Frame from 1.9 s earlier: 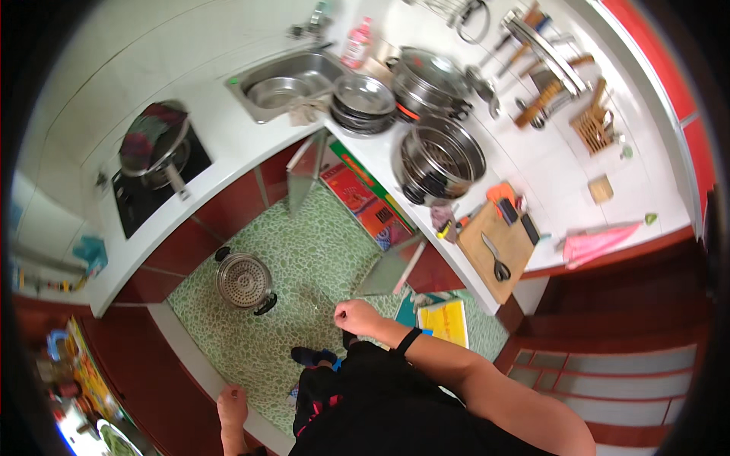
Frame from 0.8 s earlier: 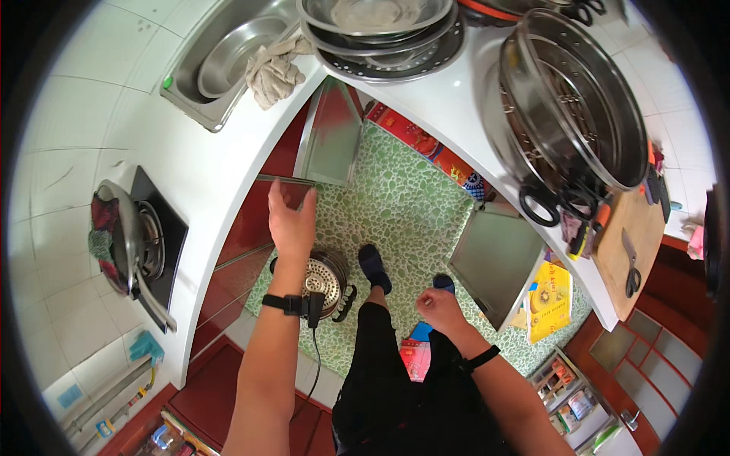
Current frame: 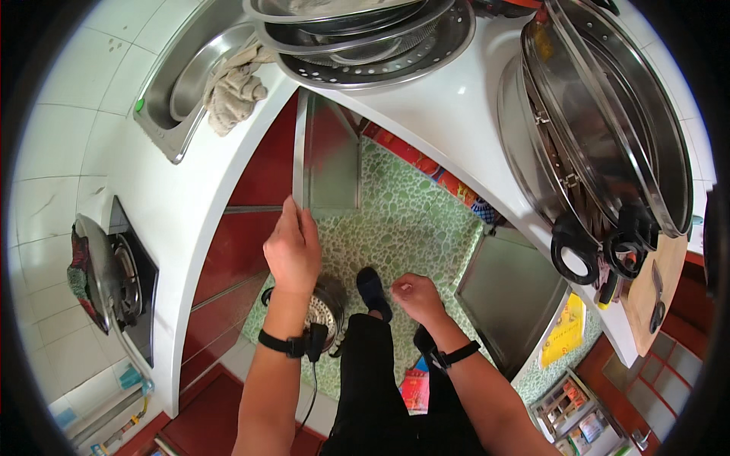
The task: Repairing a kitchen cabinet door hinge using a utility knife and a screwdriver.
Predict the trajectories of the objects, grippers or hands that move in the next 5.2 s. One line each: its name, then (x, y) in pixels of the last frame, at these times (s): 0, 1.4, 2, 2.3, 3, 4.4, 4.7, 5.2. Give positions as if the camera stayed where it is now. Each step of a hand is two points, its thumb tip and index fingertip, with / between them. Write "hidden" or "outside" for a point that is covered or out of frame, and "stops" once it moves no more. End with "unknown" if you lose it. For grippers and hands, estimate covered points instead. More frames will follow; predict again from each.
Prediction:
red cabinet door with metal frame and silver back: (327, 154) (367, 92) (415, 142) (415, 137) (355, 128) (302, 129) stops
left hand: (306, 210)/(298, 196) (435, 147)/(417, 158) (464, 119)/(453, 113) (458, 112)/(447, 105) (392, 173)/(378, 184) (288, 213)/(280, 210) (284, 210)/(280, 212) (278, 212)/(285, 216)
right hand: (392, 290)/(393, 291) (426, 181)/(423, 180) (461, 178)/(458, 176) (458, 179)/(454, 177) (449, 180)/(446, 180) (300, 208)/(305, 203) (301, 207)/(305, 203) (301, 202)/(304, 199)

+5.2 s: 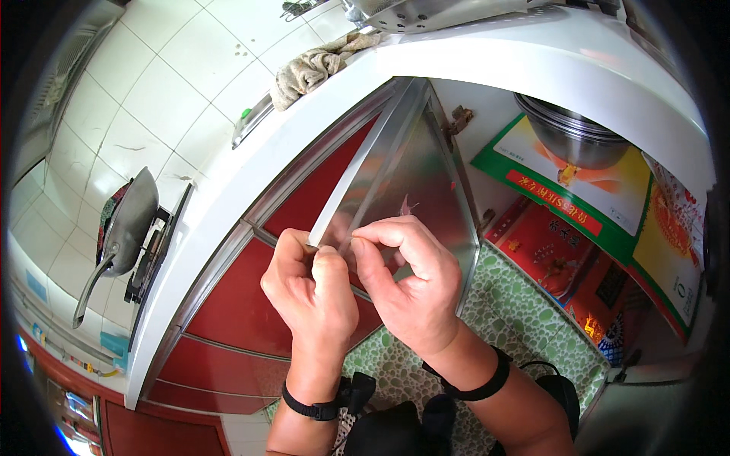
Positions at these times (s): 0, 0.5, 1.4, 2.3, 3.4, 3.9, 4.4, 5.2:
red cabinet door with metal frame and silver back: (405, 186) (404, 189) (412, 184) (419, 187) (419, 192) stops
left hand: (321, 244)/(332, 258) (318, 258)/(329, 255) (328, 230)/(326, 232) (330, 211)/(328, 231) (309, 241)/(338, 228) (311, 242)/(340, 228) stops

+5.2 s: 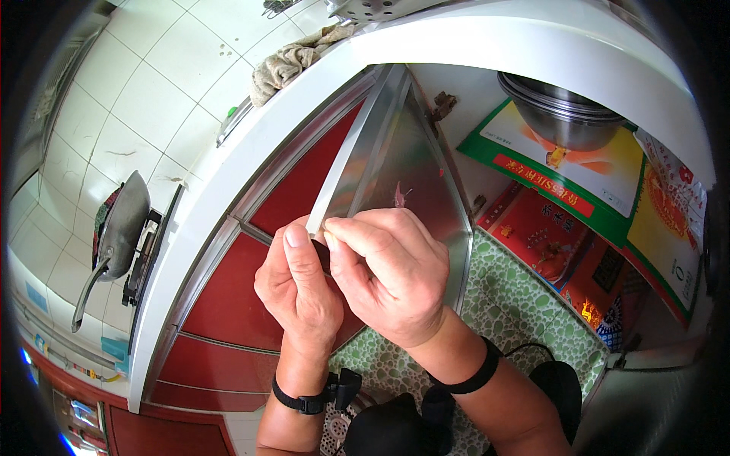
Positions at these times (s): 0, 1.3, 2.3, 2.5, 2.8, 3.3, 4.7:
red cabinet door with metal frame and silver back: (399, 182) (399, 183) (405, 194) (407, 194) (413, 196) (446, 186) (512, 167)
left hand: (292, 232)/(325, 217) (323, 217)/(332, 223) (333, 223)/(331, 229) (340, 236)/(337, 226) (339, 228)/(333, 241) (483, 229)/(446, 227) (505, 336)/(502, 318)
right hand: (340, 235)/(342, 221) (386, 249)/(372, 235) (464, 284)/(456, 278) (462, 287)/(454, 281) (460, 294)/(452, 288) (467, 295)/(484, 256) (569, 235)/(594, 211)

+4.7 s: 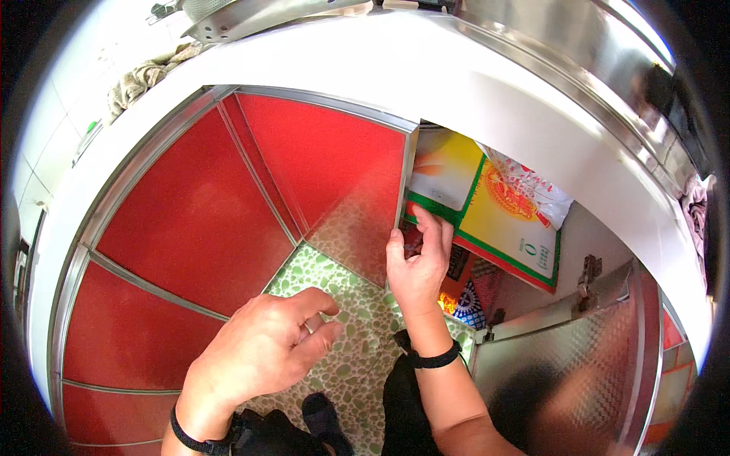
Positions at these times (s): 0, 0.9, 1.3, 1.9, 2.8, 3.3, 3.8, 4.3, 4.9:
red cabinet door with metal frame and silver back: (333, 177) (345, 204) (352, 205) (349, 214) (348, 191) (346, 177) (347, 172) (353, 163) (354, 163)
left hand: (334, 334)/(329, 318) (310, 303)/(303, 313) (306, 307)/(301, 316) (303, 321)/(300, 326) (310, 324)/(305, 325) (314, 324)/(306, 325) (320, 324)/(311, 317) (328, 320)/(320, 314) (337, 322)/(327, 316)
right hand: (396, 233)/(420, 208) (399, 224)/(402, 213) (385, 282)/(391, 280) (383, 277)/(390, 270) (384, 278)/(393, 275) stops

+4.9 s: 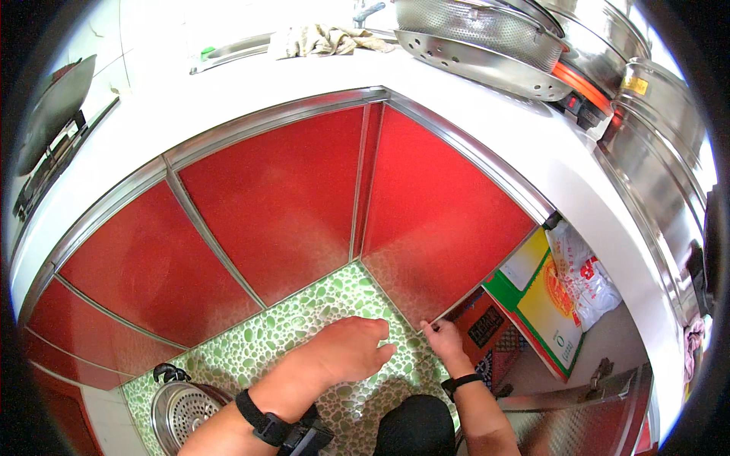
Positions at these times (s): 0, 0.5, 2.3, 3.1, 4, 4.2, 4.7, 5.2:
red cabinet door with metal frame and silver back: (439, 211) (453, 214) (468, 214) (467, 228) (299, 199) (304, 194) (330, 213) (329, 216)
left hand: (395, 350)/(381, 341) (400, 346)/(386, 342) (370, 224)/(369, 206) (352, 237)/(357, 229) (304, 304)/(291, 308) (292, 297)/(280, 301) (303, 304)/(287, 311) (294, 304)/(290, 302)
right hand: (422, 323)/(429, 325) (429, 326)/(434, 331) (426, 337)/(430, 339) (432, 330)/(435, 333) (325, 351)/(325, 341) (363, 328)/(361, 325) (362, 279)/(356, 273) (337, 303)/(337, 304)

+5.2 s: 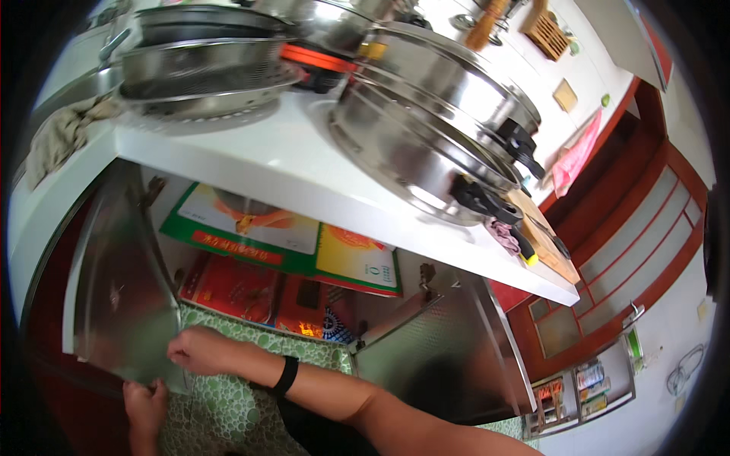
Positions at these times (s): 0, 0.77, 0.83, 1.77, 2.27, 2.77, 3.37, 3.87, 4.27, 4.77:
red cabinet door with metal frame and silver back: (123, 285) (124, 296) (120, 295) (106, 289) (108, 290) (95, 288) (73, 303) (77, 311) stops
yellow and black screwdriver: (522, 245) (522, 245) (522, 245) (519, 297) (514, 333) (238, 320) (214, 296) stops
left hand: (154, 382)/(150, 383) (134, 374)/(126, 353) (136, 377)/(128, 356) (145, 377)/(139, 381) (148, 376)/(141, 381) (142, 379)/(134, 393) (161, 397)/(160, 392) stops
right hand: (178, 358)/(178, 359) (548, 281)/(555, 271) (533, 261)/(544, 248) unknown

